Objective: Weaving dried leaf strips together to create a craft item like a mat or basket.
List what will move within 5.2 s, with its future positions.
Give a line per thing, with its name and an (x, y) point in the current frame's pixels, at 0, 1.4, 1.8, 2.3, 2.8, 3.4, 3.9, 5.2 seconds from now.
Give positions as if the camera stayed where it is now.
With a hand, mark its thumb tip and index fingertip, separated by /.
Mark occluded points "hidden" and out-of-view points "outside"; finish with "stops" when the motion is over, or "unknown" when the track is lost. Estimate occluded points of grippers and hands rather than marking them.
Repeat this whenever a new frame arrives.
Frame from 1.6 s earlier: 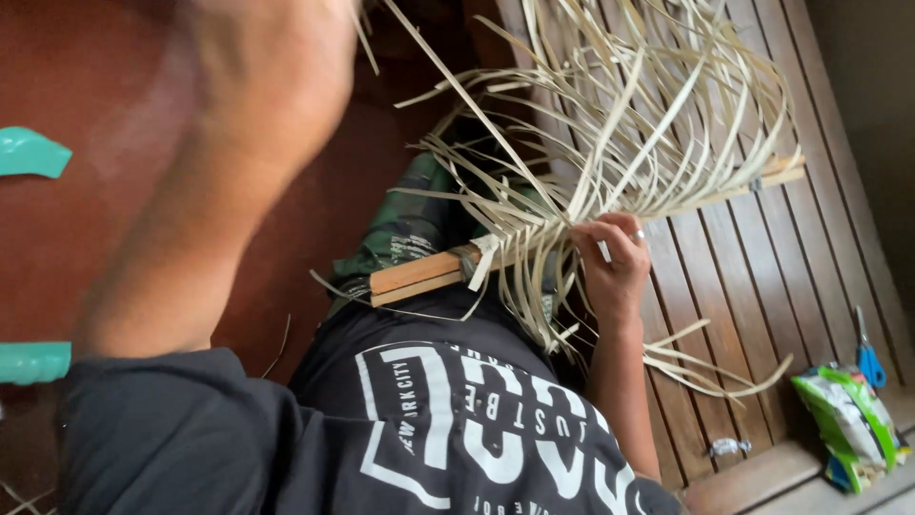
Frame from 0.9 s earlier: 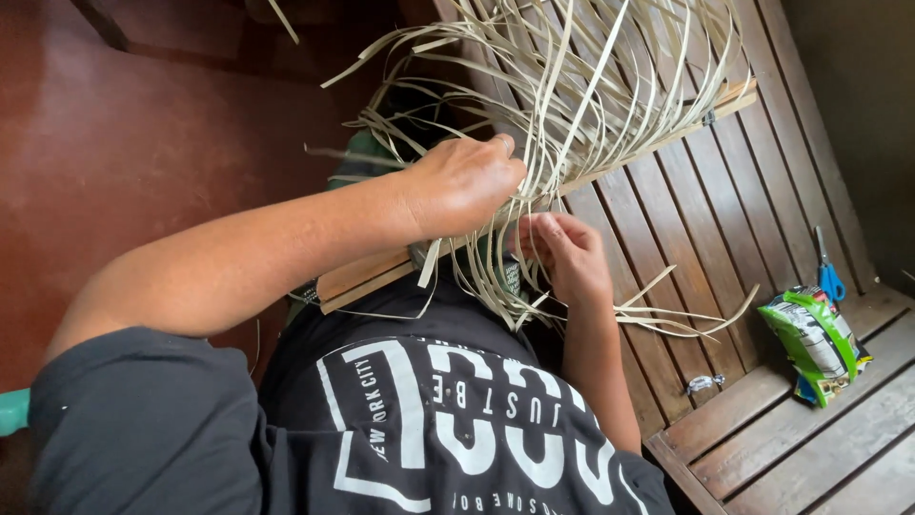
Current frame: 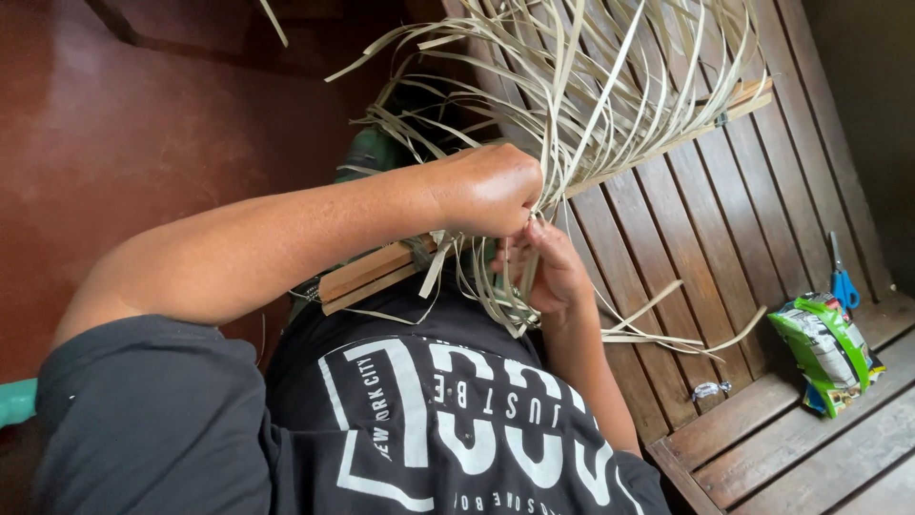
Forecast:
left hand: (518, 210)/(504, 224) (492, 213)/(485, 221) (494, 214)/(478, 225) (497, 213)/(480, 227) (494, 202)/(485, 205) (496, 221)/(489, 221) (500, 218)/(498, 224) (507, 207)/(489, 214)
right hand: (530, 226)/(517, 232) (504, 207)/(509, 203) (508, 209)/(518, 198) (497, 258)/(502, 247) (494, 253)/(497, 246) (501, 242)/(502, 236) (554, 228)/(547, 229) (524, 242)/(536, 244)

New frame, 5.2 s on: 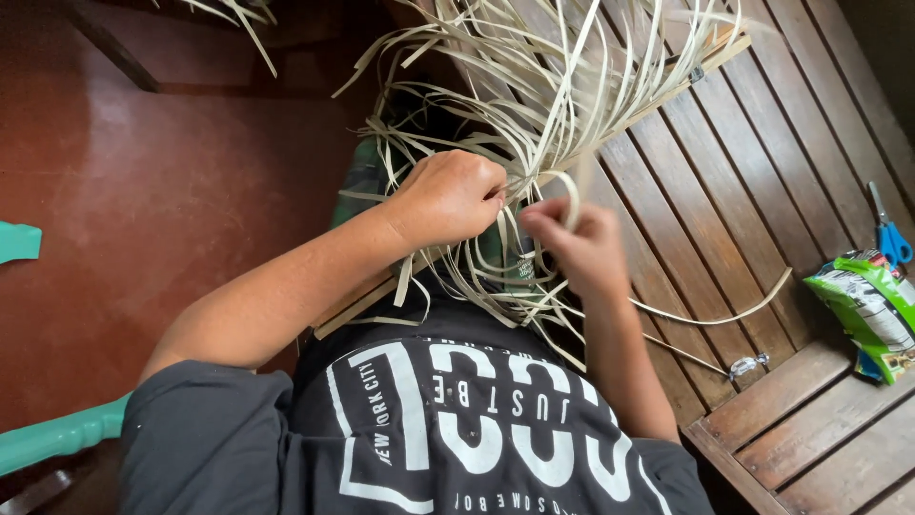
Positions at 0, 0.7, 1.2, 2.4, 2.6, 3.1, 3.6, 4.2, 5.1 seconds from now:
left hand: (497, 200)/(479, 209) (499, 208)/(487, 209) (496, 209)/(489, 213) (500, 199)/(497, 206) (506, 199)/(500, 205) (507, 196)/(500, 203) (491, 183)/(499, 198) (506, 11)/(507, 46) (462, 196)/(451, 199)
right hand: (517, 233)/(530, 233) (604, 187)/(616, 187) (531, 203)/(548, 213) (566, 178)/(590, 176) (516, 185)/(528, 188) (544, 187)/(552, 197) (616, 264)/(659, 218) (551, 287)/(528, 291) (498, 204)/(523, 132)

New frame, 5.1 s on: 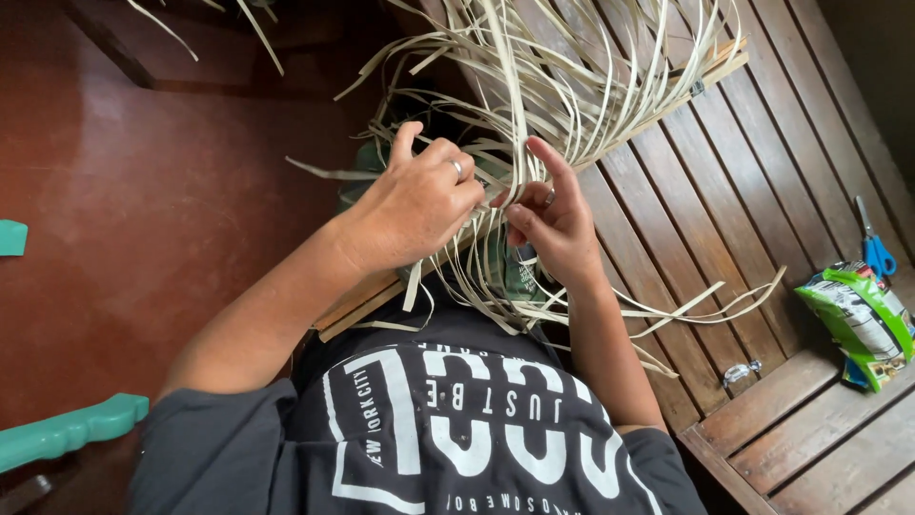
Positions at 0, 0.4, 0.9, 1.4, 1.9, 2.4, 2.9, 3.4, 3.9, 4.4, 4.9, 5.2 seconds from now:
left hand: (475, 200)/(464, 203) (336, 143)/(338, 143) (506, 216)/(492, 212) (494, 197)/(475, 205) (505, 202)/(502, 188) (536, 286)/(533, 285) (521, 261)/(519, 250) (512, 261)/(511, 251) (544, 239)/(554, 222) (554, 269)/(561, 249) (537, 196)/(537, 202) (540, 198)/(540, 206)
right hand: (510, 209)/(537, 139) (513, 212)/(527, 151) (517, 190)/(536, 117) (577, 179)/(585, 154) (552, 203)/(550, 189) (542, 171)/(539, 160) (552, 169)/(543, 161) (539, 176)/(530, 169) (539, 165)/(533, 159) (487, 312)/(477, 303) (545, 191)/(546, 179) (540, 194)/(546, 184)

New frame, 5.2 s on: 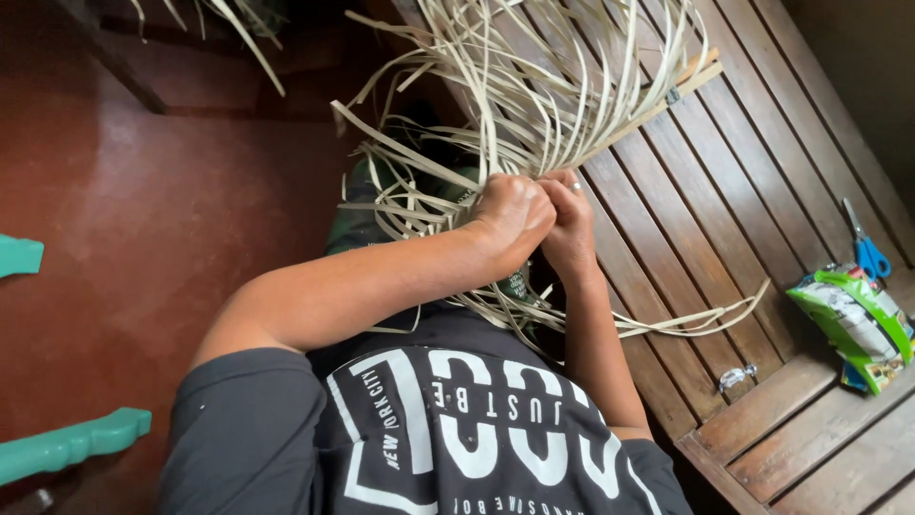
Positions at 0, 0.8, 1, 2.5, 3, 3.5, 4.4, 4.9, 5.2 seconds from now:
dried leaf strip weaving on wooden slats: (532, 163) (511, 183) (510, 188) (513, 181) (493, 183) (527, 164) (536, 174) stops
left hand: (523, 206)/(523, 213) (376, 97)/(371, 94) (359, 67)/(379, 79) (508, 38)/(503, 47) outside (516, 200)/(518, 203) (506, 193)/(496, 198) (505, 196)/(503, 204) (511, 197)/(507, 205)
right hand: (520, 201)/(526, 191) (523, 208)/(526, 198) (519, 202)/(526, 201) (543, 214)/(545, 206) (518, 216)/(526, 213) (524, 210)/(527, 195) (540, 202)/(539, 197) (530, 208)/(523, 216) (531, 230)/(534, 232)

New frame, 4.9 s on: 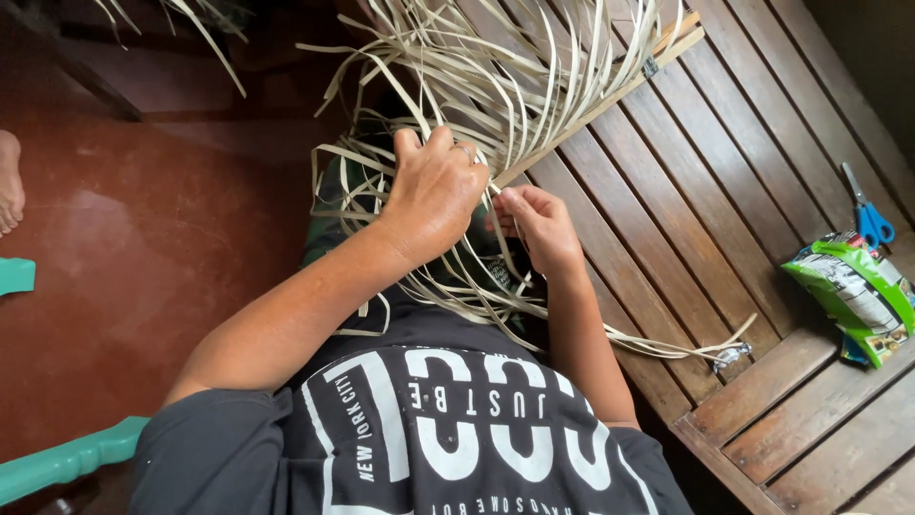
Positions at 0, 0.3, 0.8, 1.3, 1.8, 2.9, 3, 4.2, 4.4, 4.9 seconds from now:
left hand: (470, 184)/(469, 193) (477, 184)/(473, 193) (478, 187)/(474, 197) (457, 198)/(455, 214) (461, 201)/(462, 221) (474, 192)/(459, 198) (475, 212)/(461, 201) (468, 218)/(463, 204) (467, 206)/(468, 209) (459, 208)/(449, 214)
right hand: (503, 193)/(496, 202) (504, 216)/(508, 219) (500, 165)/(509, 165) (470, 198)/(481, 185) (467, 251)/(474, 242) (455, 253)/(460, 245) (453, 253)/(458, 245) (524, 213)/(536, 205) (481, 218)/(485, 208) (482, 183)/(488, 185)

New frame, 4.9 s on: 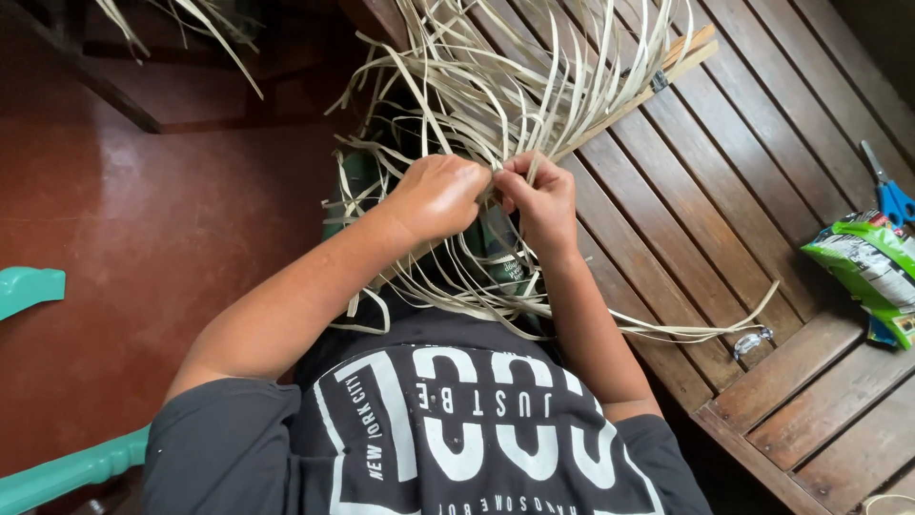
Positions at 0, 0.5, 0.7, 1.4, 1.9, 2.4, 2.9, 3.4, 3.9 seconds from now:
dried leaf strip weaving on wooden slats: (515, 152) (513, 153) (513, 155) (516, 156) (521, 159) (520, 160) (497, 164) stops
left hand: (472, 199)/(463, 205) (480, 200)/(470, 213) (482, 198)/(467, 211) (483, 195)/(472, 212) (489, 203)/(471, 217) (488, 201)/(477, 217) (450, 207)/(449, 216) (459, 208)/(456, 214) (457, 217)/(450, 228)
right hand: (495, 172)/(500, 174) (514, 172)/(521, 173) (512, 230)/(521, 224) (494, 206)/(501, 193) (500, 245)/(513, 216) (536, 186)/(554, 183) (488, 206)/(495, 206) (481, 229)/(482, 232) (495, 196)/(489, 199)

